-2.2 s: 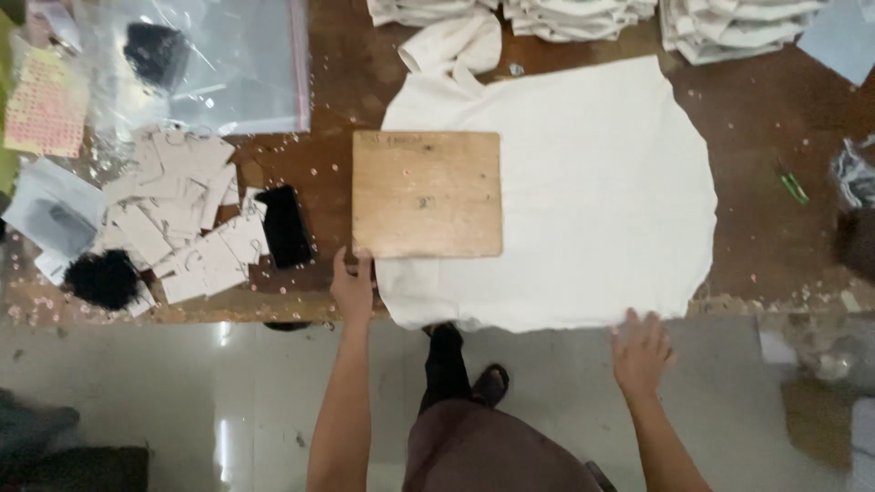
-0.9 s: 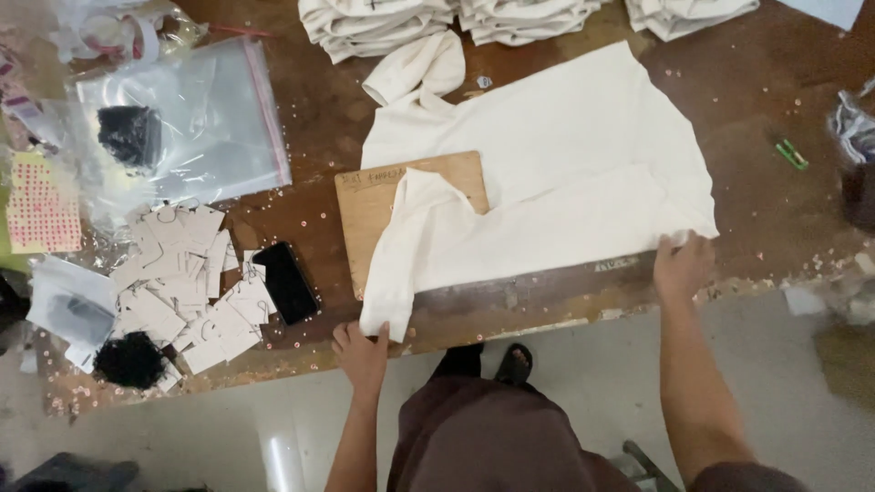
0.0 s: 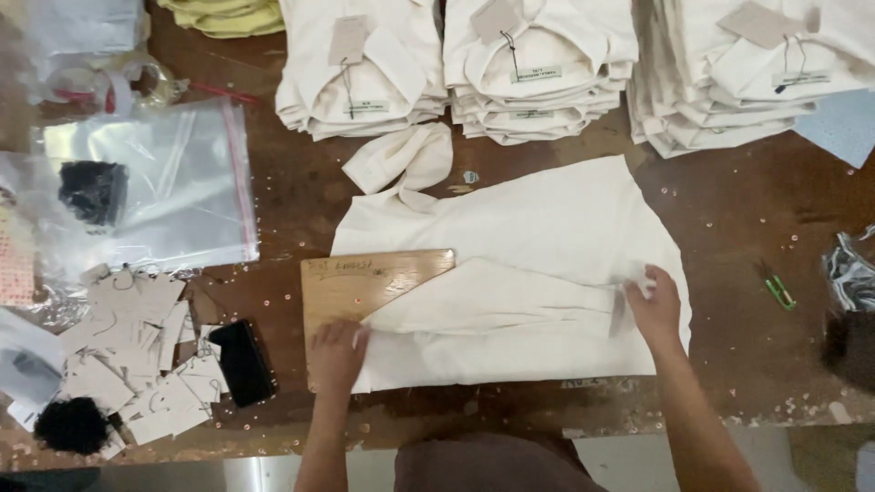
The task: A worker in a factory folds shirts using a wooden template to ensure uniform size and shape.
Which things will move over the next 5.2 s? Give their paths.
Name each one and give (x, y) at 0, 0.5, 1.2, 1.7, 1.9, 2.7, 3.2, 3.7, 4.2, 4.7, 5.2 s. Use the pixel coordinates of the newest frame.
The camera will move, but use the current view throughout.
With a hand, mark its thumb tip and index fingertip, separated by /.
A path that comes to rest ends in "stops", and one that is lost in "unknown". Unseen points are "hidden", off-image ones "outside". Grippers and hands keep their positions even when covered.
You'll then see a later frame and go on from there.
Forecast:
cream long-sleeved shirt: (513, 280) (504, 296) (527, 305) (505, 315) (503, 320) (515, 299) (479, 299) (457, 288) (435, 295) (427, 294) (440, 285)
wooden folding template: (372, 301) (372, 301) (372, 301) (372, 301) (372, 301) (372, 301) (372, 301) (372, 301) (372, 301) (332, 308) (352, 293)
left hand: (367, 325)/(359, 323) (368, 243)/(360, 243) (370, 335)/(367, 328) (351, 345)/(361, 354) (413, 384)/(425, 374) (388, 390)/(381, 373) (508, 344)/(485, 324) (670, 386)/(674, 351) (568, 393)/(545, 389) (403, 407)/(402, 388) (321, 402)/(325, 404)
right hand: (623, 284)/(638, 268) (595, 234)/(595, 224) (351, 219)/(342, 208) outside outside (398, 301)/(405, 271) (669, 294)/(680, 271) (635, 279)/(629, 258) (614, 335)/(588, 327) (368, 328)/(360, 330) (371, 295)/(381, 264)

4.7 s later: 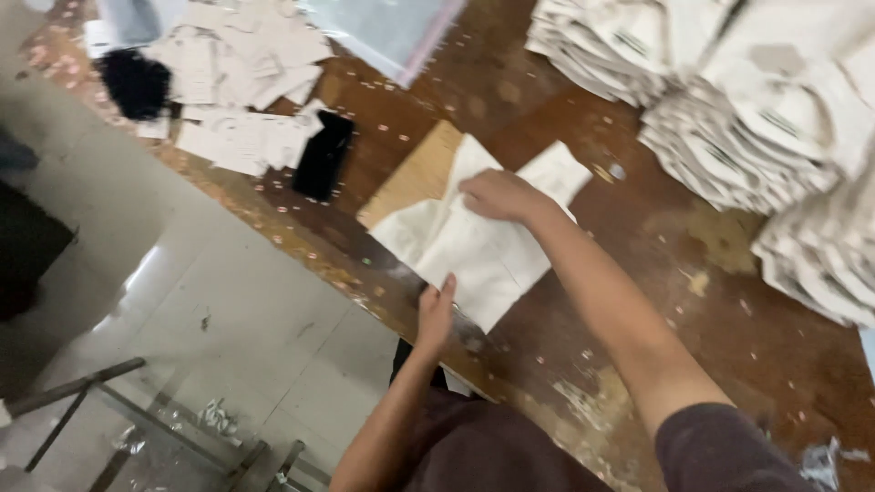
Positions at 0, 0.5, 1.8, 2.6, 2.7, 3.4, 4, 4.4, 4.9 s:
cream long-sleeved shirt: (472, 239) (487, 245) (474, 215) (443, 196) (445, 205) (465, 214) (465, 214) (461, 209) (460, 228)
wooden folding template: (413, 178) (419, 180) (616, 325) (664, 299) stops
left hand: (453, 284)/(454, 272) (385, 227)/(377, 235) (464, 322)/(458, 322) (311, 119)/(306, 125) (304, 88)/(302, 83) (301, 38)/(312, 19) (439, 286)/(461, 259) (465, 319)/(488, 295) (459, 291)/(478, 271)
right hand: (470, 203)/(455, 201) (485, 183)/(504, 169) (678, 404)/(678, 403) (378, 188)/(397, 155) (377, 182)/(396, 148) (403, 206)/(418, 169) (462, 283)/(460, 284) (524, 286)/(546, 275) (536, 300)/(524, 303)

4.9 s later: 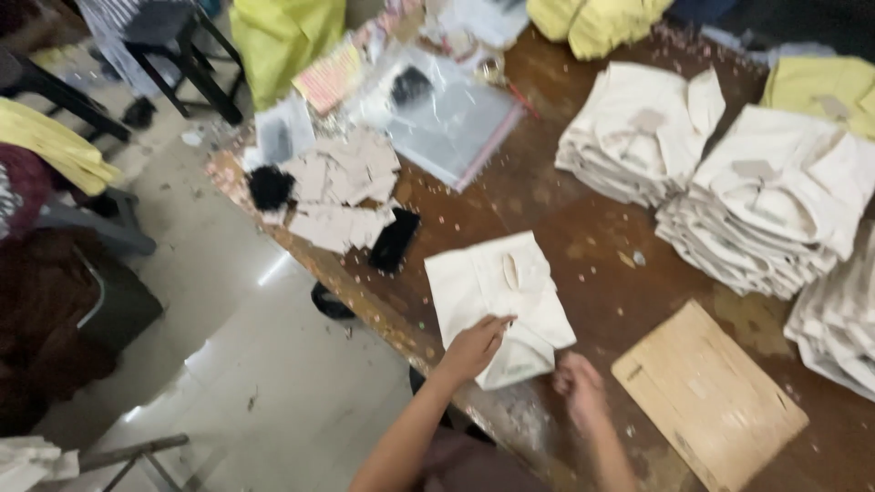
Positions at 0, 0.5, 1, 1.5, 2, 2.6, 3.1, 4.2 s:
beige hang tag with string: hidden (535, 361) (552, 392) (546, 393) hidden hidden hidden hidden
left hand: (503, 333)/(518, 320) (501, 361)/(510, 353) (513, 356)/(516, 357) (512, 357)/(510, 358) (501, 319)/(501, 315) (509, 354)/(517, 328) (510, 357)/(524, 336) (483, 351)/(493, 337)
right hand: (570, 355)/(559, 358) (550, 354)/(546, 358) (515, 363)/(512, 366) (510, 376)/(513, 359) (526, 378)/(524, 372) (526, 382)/(526, 381) (517, 365)/(515, 360) (518, 361)/(524, 354)

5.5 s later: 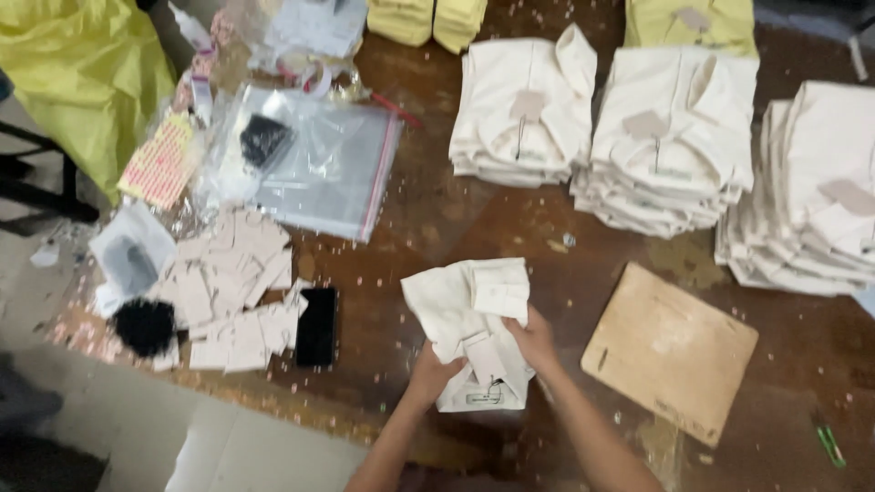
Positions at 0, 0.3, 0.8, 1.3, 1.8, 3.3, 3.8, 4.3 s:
cream long-sleeved shirt: (472, 328) (549, 133) (515, 124) stops
beige hang tag with string: (485, 359) (528, 178) (524, 93) hidden hidden hidden hidden hidden
left hand: (466, 356)/(448, 331) (512, 163)/(465, 132) (456, 200)/(448, 184) outside/(391, 485) outside unknown
right hand: (509, 317)/(510, 304) (591, 116)/(612, 102) (559, 196)/(575, 177) (429, 467)/(407, 441) outside outside outside outside

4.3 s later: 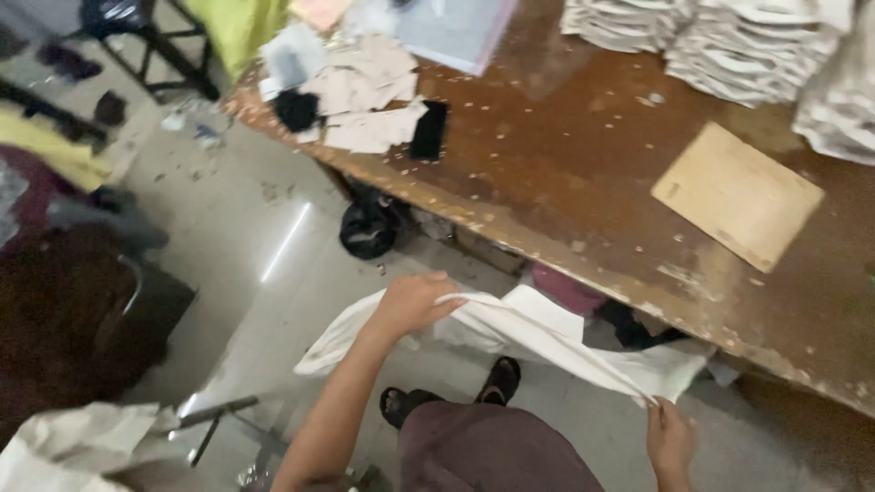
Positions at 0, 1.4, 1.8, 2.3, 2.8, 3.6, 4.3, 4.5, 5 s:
wooden folding template: (737, 195) (737, 195) (737, 195) (809, 185) (698, 170) (520, 146) stops
cream long-sleeved shirt: (526, 335) (626, 186) (628, 180) (628, 193) (628, 193) (628, 193) (640, 196) (653, 174) (653, 162)
left hand: (462, 303)/(457, 299) (565, 122)/(563, 104) (589, 106)/(590, 86) (697, 187)/(703, 163) (549, 173)/(551, 155) (456, 166)/(448, 150) (521, 179)/(502, 156) (540, 119)/(530, 96) (504, 208)/(491, 214)
right hand: (653, 406)/(653, 402) (696, 186)/(723, 186) (788, 191)/(803, 190) (810, 217)/(822, 229) unknown

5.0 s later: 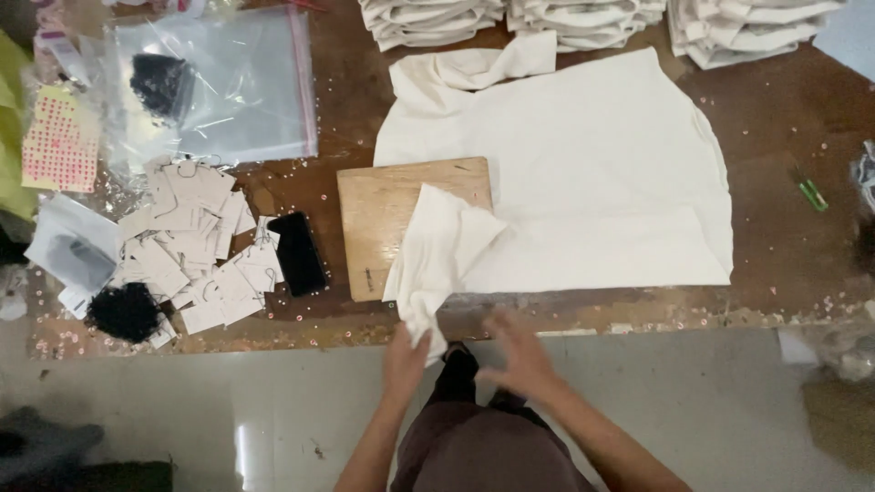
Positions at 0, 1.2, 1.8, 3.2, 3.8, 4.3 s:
cream long-sleeved shirt: (554, 178) (562, 179) (560, 199) (553, 223) (551, 232) (538, 223)
left hand: (426, 329)/(416, 337) (440, 245)/(436, 229) (440, 165)/(419, 141) (430, 240)/(417, 224) (541, 244)/(529, 224) (725, 278)/(704, 243)
right hand: (488, 350)/(499, 312) (705, 210)/(709, 201) (680, 169)/(680, 160) (481, 187)/(488, 153) (730, 237)/(735, 251) (732, 184)/(728, 164)

